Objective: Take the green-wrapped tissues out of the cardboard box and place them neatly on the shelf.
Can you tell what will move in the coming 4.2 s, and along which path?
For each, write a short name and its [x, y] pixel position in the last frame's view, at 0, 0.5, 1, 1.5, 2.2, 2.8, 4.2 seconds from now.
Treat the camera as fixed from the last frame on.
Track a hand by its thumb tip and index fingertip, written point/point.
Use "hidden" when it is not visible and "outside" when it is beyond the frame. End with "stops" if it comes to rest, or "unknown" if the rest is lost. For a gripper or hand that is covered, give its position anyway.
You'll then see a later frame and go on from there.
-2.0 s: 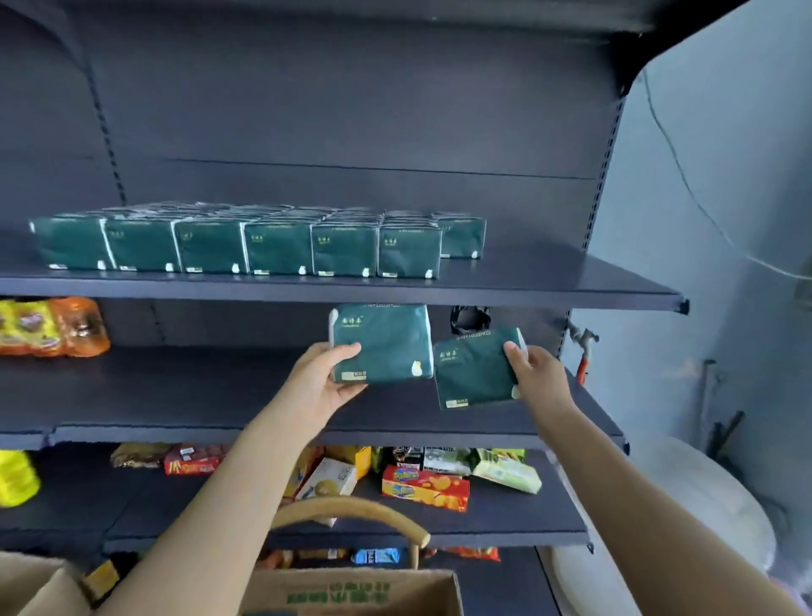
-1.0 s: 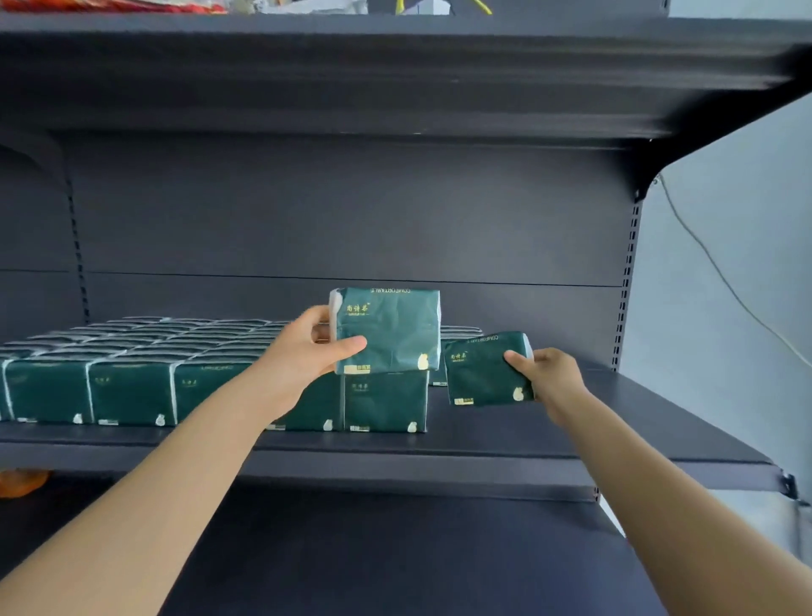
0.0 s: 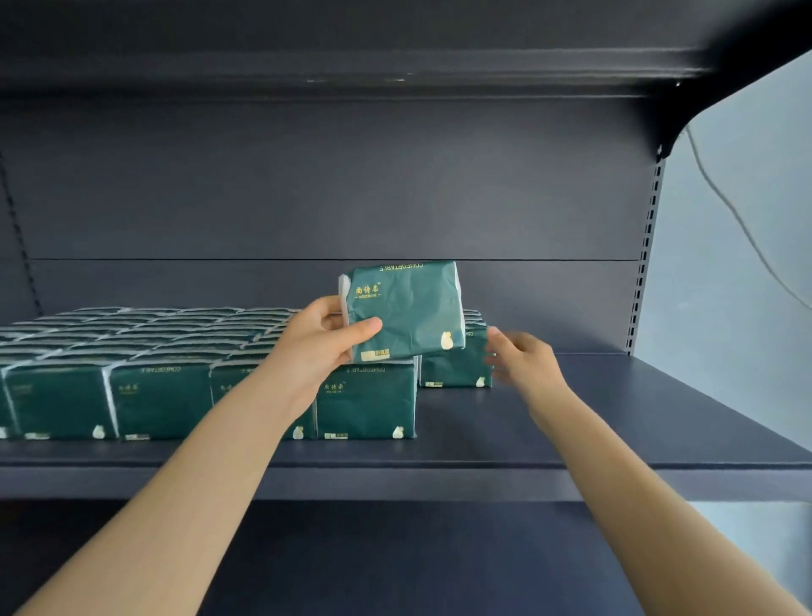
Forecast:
green tissue pack: [403, 311] [476, 365] [466, 364] [459, 364] [456, 378] stops
left hand: [380, 325]/[367, 304] [423, 370]/[411, 349] [398, 405]/[366, 365] [394, 413]/[368, 376] [292, 426]/[272, 392] outside outside
right hand: [487, 328]/[484, 342] [497, 361]/[511, 343] [481, 360]/[500, 350] [468, 363]/[481, 356] [457, 413]/[487, 384] outside outside

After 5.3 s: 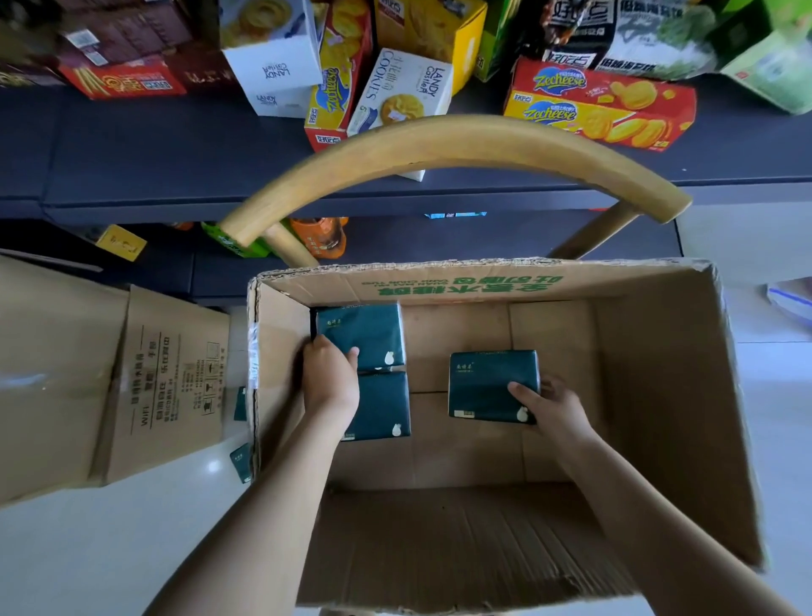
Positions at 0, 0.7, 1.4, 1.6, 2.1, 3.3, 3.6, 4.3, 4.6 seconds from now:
green tissue pack: [492, 386] [504, 371] outside hidden hidden hidden hidden hidden hidden
green tissue pack: [362, 337] [389, 346] [348, 370] hidden hidden hidden hidden hidden hidden
left hand: [349, 344]/[324, 345] [377, 355]/[354, 354] [286, 392]/[267, 376] unknown
right hand: [510, 383]/[519, 375] [529, 362]/[531, 358] [755, 365]/[732, 372] unknown

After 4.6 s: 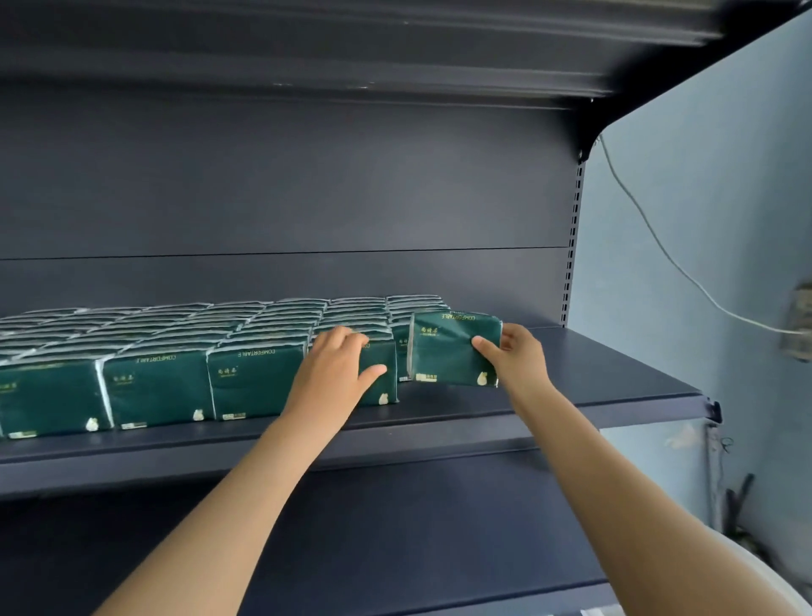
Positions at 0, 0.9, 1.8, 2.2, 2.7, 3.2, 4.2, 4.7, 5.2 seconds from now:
green tissue pack: [454, 348] [431, 356] stops
left hand: [385, 357]/[366, 326] [384, 370]/[370, 324] outside outside outside outside outside outside outside
right hand: [476, 337]/[486, 330] [430, 356]/[462, 342] outside outside outside outside outside outside outside

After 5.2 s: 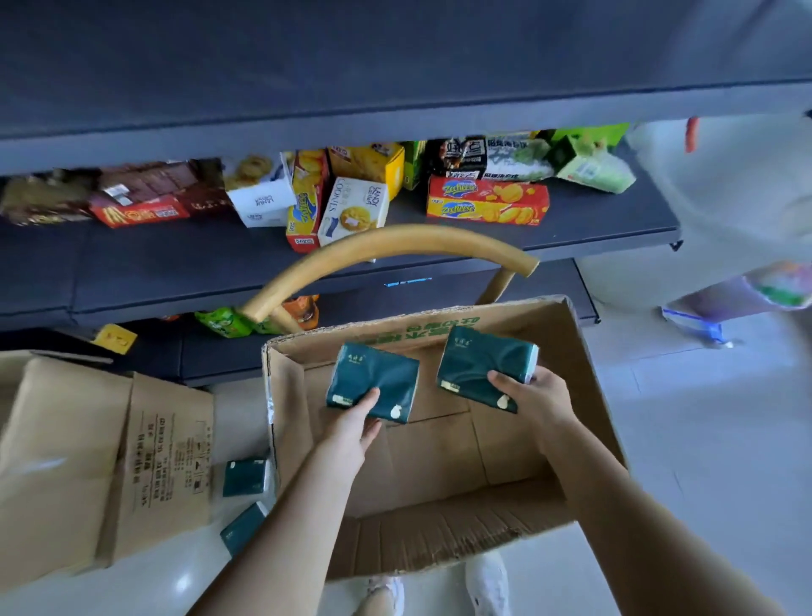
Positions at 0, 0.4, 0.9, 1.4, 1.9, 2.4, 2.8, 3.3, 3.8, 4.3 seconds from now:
green tissue pack: [487, 368] [690, 257] outside hidden outside outside stops
green tissue pack: [373, 381] [492, 303] hidden hidden hidden hidden hidden hidden outside outside
left hand: [380, 389]/[364, 393] [501, 320]/[433, 298] unknown
right hand: [490, 372]/[499, 370] [701, 272]/[701, 274] unknown

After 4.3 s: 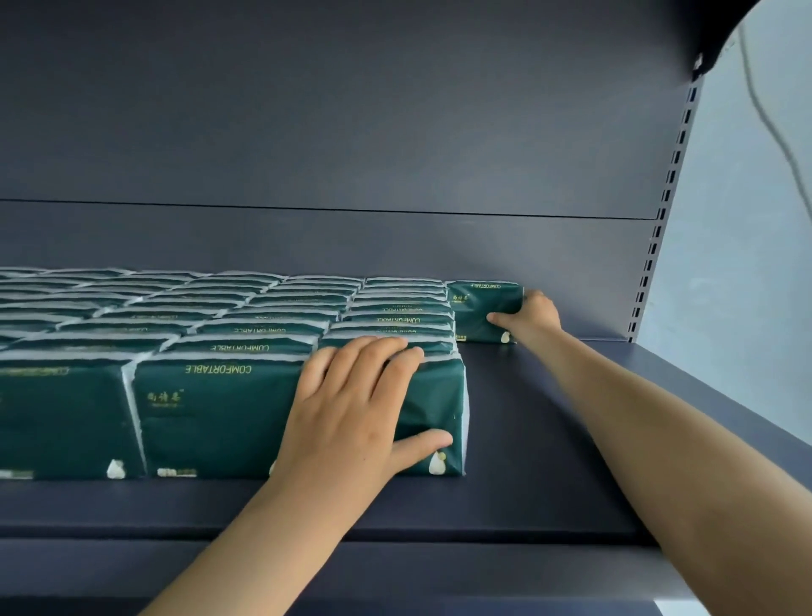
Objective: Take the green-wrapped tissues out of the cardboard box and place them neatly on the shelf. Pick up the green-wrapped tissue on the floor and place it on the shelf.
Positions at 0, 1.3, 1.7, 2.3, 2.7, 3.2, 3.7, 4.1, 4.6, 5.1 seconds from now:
green tissue pack: [485, 311] [503, 343] stops

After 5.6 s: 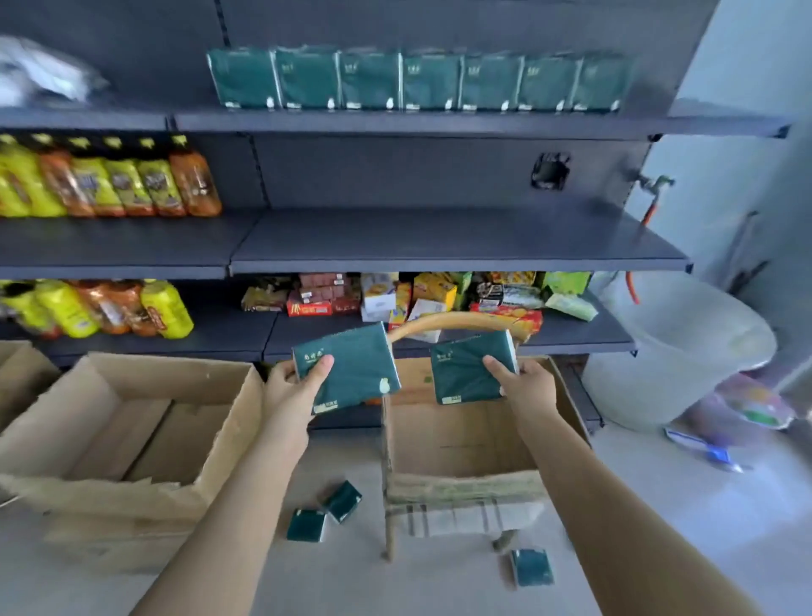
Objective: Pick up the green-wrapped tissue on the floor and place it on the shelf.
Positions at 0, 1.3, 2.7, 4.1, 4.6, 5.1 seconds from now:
green tissue pack: [473, 367] [729, 73] [598, 84] [636, 47] hidden hidden
green tissue pack: [346, 367] [650, 80] [624, 39] [645, 65] [609, 76] [623, 70]
left hand: [331, 355]/[316, 359] [646, 60]/[623, 71] [622, 19]/[608, 21] [630, 86]/[600, 71] [625, 84]/[599, 68] [623, 89]/[589, 73]
right hand: [486, 354]/[501, 375] [747, 63]/[763, 84] [604, 76]/[615, 84] [651, 58]/[653, 66] [612, 73]/[620, 75] [639, 68]/[654, 72]

